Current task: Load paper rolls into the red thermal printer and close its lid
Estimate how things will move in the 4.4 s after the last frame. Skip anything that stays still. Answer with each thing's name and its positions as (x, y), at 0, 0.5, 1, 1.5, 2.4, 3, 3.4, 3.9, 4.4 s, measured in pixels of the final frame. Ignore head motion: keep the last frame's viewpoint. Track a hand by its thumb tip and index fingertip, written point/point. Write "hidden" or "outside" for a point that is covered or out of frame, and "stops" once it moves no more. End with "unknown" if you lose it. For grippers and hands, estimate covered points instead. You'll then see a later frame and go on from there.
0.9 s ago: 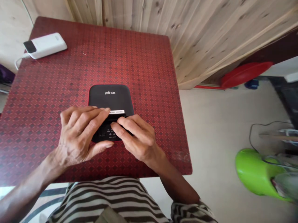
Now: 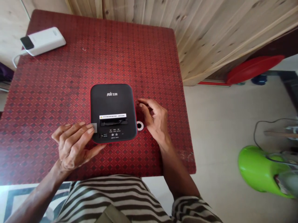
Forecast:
black paper roll with white end: hidden hidden hidden (112, 108) (104, 111) (118, 111) (141, 99) (140, 102) (140, 102)
black paper roll with white end and bluish tail: (140, 126) (140, 126) (140, 126) (140, 126) (140, 126) (140, 126) (140, 126) (140, 126) (162, 166)
right hand: (140, 104)/(136, 102) (138, 105)/(135, 102) (138, 105)/(136, 102) (135, 106)/(126, 104) (104, 106)/(102, 108) (119, 116)/(112, 108) (136, 103)/(140, 98) (142, 131)/(143, 119) (160, 184)/(147, 152)

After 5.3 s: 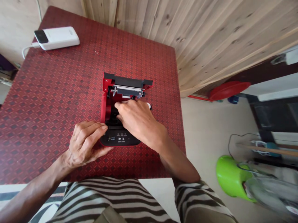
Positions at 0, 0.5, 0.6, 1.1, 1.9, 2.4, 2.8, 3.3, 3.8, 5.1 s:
black paper roll with white end and bluish tail: (116, 114) (123, 113) (123, 114) hidden hidden hidden hidden (122, 114) (116, 113) (145, 129)
left hand: (110, 143)/(107, 128) (107, 131)/(95, 93) (116, 113)/(104, 63) (122, 152)/(121, 119) (111, 148)/(101, 130) (108, 144)/(105, 138) (110, 142)/(108, 131) (110, 142)/(105, 133) (111, 142)/(107, 130) (107, 139)/(108, 129)
right hand: (122, 111)/(117, 114) (121, 131)/(117, 130) (122, 131)/(119, 130) (130, 132)/(125, 131) (144, 124)/(142, 125) (145, 123)/(142, 124) (145, 123)/(142, 124) (147, 125)/(144, 123) (119, 106)/(115, 112) (153, 116)/(153, 106)

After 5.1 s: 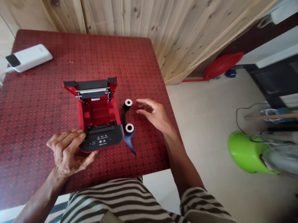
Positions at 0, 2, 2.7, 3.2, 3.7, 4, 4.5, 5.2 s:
black paper roll with white end: (128, 105) (97, 118) hidden hidden hidden hidden hidden (95, 116)
right hand: (137, 112)/(135, 103) (100, 135)/(96, 135) (107, 137)/(98, 138) (130, 116)/(124, 111) (132, 112)/(130, 112) (133, 111)/(130, 111) (133, 112)/(130, 112) (99, 116)/(96, 116)

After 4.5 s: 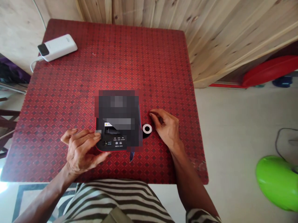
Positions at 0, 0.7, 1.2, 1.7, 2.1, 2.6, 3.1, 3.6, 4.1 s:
black paper roll with white end: hidden (113, 114) (113, 115) (164, 99) (151, 105) stops
black paper roll with white end and bluish tail: (147, 130) (147, 130) (147, 130) (147, 130) (147, 130) (146, 129) (117, 118) (111, 118) (113, 121)
left hand: (109, 146)/(98, 139) (110, 146)/(99, 139) (112, 144)/(96, 132) (110, 143)/(99, 130) (111, 142)/(98, 128) (112, 143)/(98, 128) (112, 145)/(94, 130) (110, 145)/(94, 129) (112, 145)/(96, 127)
right hand: (151, 114)/(148, 114) (116, 115)/(113, 114) (115, 116)/(111, 113) (158, 104)/(163, 96) (145, 109)/(150, 102) (146, 134)/(144, 124) (124, 120)/(117, 118) (117, 112)/(114, 116) (125, 122)/(106, 117)

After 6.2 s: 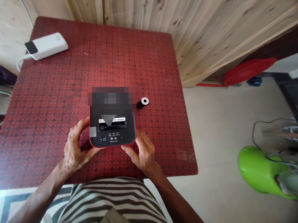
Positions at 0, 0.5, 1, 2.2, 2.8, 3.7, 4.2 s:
black paper roll with white end and bluish tail: hidden hidden hidden (105, 112) (105, 112) (138, 132) (138, 132)
right hand: (124, 144)/(128, 128) (127, 143)/(128, 130) (137, 140)/(132, 129) (106, 105)/(104, 106) (110, 112)/(104, 109) (143, 132)/(142, 117) (143, 112)/(142, 102)

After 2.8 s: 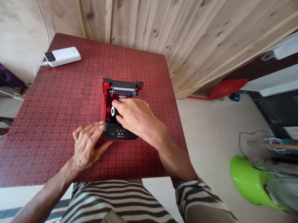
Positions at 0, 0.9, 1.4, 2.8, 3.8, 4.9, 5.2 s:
black paper roll with white end: (145, 108) (145, 108) (151, 107) (120, 111) hidden hidden hidden
black paper roll with white end and bluish tail: (115, 111) (142, 131) stops
left hand: (109, 139)/(104, 128) (109, 139)/(104, 125) (109, 139)/(104, 126) (105, 126)/(93, 95) (120, 146)/(119, 117) (107, 142)/(107, 133) (106, 140)/(108, 135)
right hand: (120, 112)/(114, 110) (145, 132)/(144, 119) (146, 113)/(145, 106) (124, 127)/(120, 126) (128, 127)/(121, 127) (145, 113)/(143, 114) (145, 113)/(143, 114)

